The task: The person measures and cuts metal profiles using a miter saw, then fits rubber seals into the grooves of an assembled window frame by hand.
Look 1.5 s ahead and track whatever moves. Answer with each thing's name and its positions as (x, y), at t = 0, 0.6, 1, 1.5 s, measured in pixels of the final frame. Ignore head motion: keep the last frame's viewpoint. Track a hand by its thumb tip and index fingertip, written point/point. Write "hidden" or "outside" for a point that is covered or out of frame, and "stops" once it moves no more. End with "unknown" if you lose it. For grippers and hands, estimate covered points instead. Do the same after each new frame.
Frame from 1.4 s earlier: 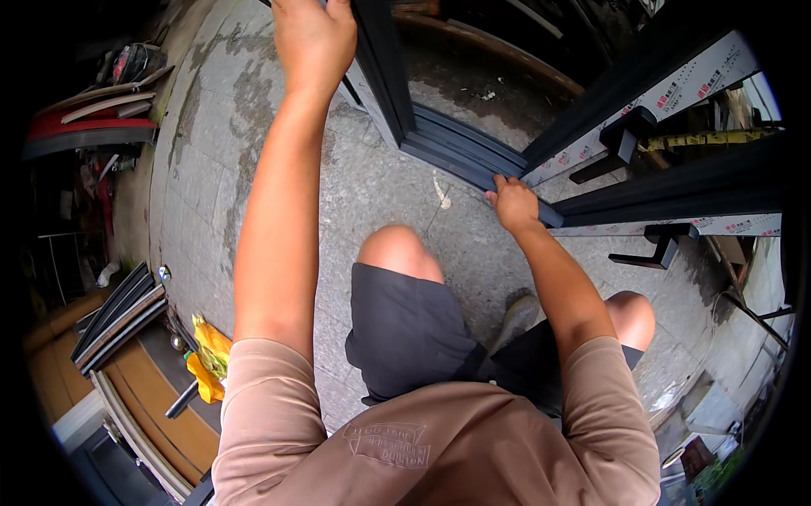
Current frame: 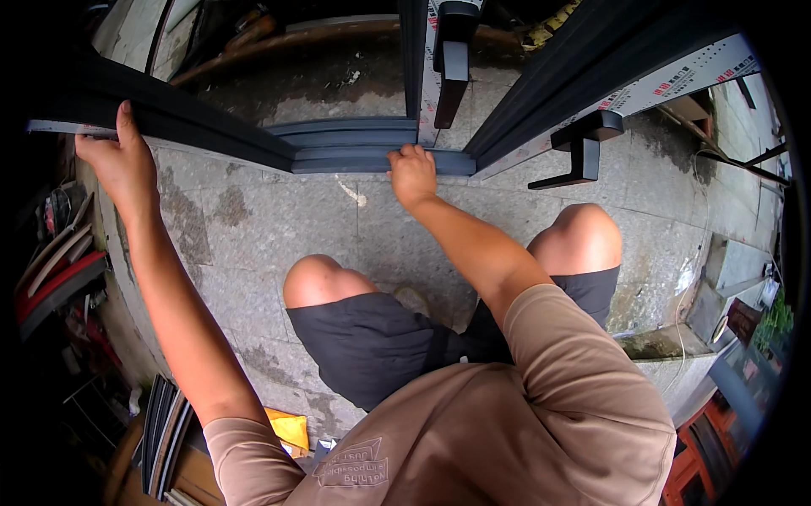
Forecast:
dark gray metal profile strip: (378, 162) (378, 165) (376, 168) (351, 178)
right hand: (391, 174)/(391, 157) (393, 175)/(387, 160) (394, 179)/(388, 164) (385, 199)/(387, 179)

